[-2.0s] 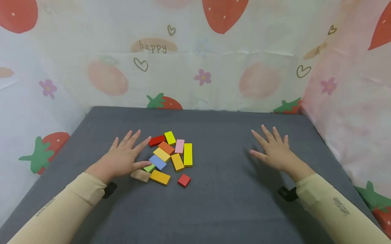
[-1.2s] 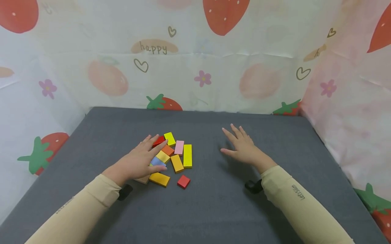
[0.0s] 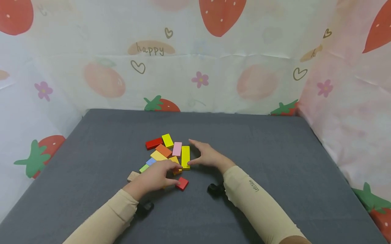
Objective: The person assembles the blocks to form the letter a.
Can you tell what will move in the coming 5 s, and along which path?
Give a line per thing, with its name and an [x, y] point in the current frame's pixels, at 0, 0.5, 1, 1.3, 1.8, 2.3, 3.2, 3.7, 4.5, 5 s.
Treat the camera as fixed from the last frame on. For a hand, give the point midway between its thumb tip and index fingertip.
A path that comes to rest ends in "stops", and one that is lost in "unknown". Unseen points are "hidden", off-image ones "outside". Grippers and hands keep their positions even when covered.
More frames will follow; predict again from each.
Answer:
small red square block: [182, 184] [182, 184] [182, 184] [181, 184] [181, 184] [181, 185] [192, 185] [211, 179] [231, 181] [232, 179]
long yellow block: [186, 157] [186, 157] [186, 156] [187, 156] [186, 156] [186, 157] [198, 153] [213, 150] [230, 154] [232, 158]
left hand: [180, 173] [181, 179] [181, 181] [180, 182] [181, 182] [181, 182] [192, 180] [208, 175] [226, 175] [224, 177]
right hand: [186, 149] [185, 153] [185, 153] [186, 154] [185, 154] [185, 151] [197, 142] [211, 140] [226, 143] [227, 147]

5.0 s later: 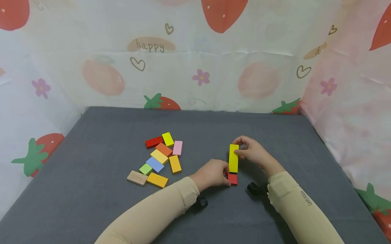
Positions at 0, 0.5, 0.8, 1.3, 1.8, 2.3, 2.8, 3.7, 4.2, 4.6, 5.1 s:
left hand: [225, 177] [225, 177] [225, 176] [226, 176] [224, 174] [225, 174] [225, 174] [224, 176] [201, 169] [178, 159] [176, 160]
right hand: [229, 146] [226, 149] [225, 151] [226, 152] [227, 151] [228, 154] [228, 154] [227, 153] [229, 158] stops

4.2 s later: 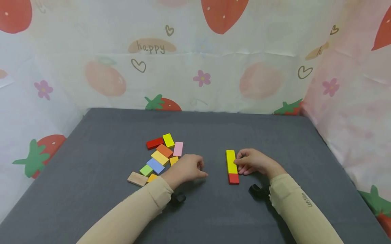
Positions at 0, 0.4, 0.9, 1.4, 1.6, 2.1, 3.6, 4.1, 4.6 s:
yellow-orange rectangular block: [174, 161] [174, 161] [177, 165] [177, 165] [177, 165] [178, 168] [215, 147] [217, 149] [217, 150]
left hand: [202, 170] [179, 160] [176, 161] [177, 161] [177, 162] [179, 159] [208, 144] [209, 147] [208, 149]

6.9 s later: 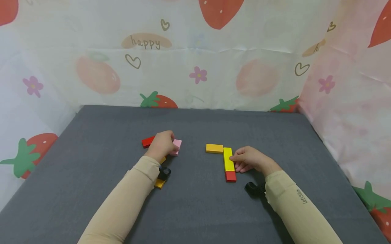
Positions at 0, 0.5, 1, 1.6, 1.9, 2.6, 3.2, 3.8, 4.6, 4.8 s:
pink rectangular block: [176, 146] [179, 145] [182, 145] [186, 143] [194, 144] [197, 148] stops
left hand: [176, 143] [177, 146] [180, 147] [184, 142] [191, 142] [193, 145] [195, 144] [195, 144] [185, 140] [180, 139]

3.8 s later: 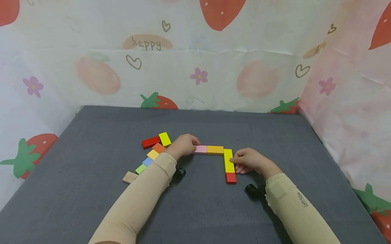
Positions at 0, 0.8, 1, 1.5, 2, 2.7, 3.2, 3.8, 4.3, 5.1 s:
yellow-orange rectangular block: [159, 184] [159, 184] [159, 184] [159, 184] [159, 184] [155, 183] [155, 184] [154, 185] [175, 186] [222, 185]
left hand: [195, 145] [186, 141] [181, 140] [170, 151] [160, 167] [157, 179] [154, 180] [157, 182] [175, 179] [217, 179]

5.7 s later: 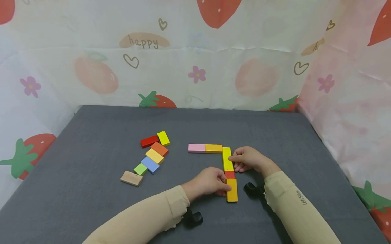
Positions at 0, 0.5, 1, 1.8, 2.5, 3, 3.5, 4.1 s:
left hand: [224, 183] [225, 189] [225, 194] [226, 195] [224, 194] [209, 178] [184, 162] [154, 154]

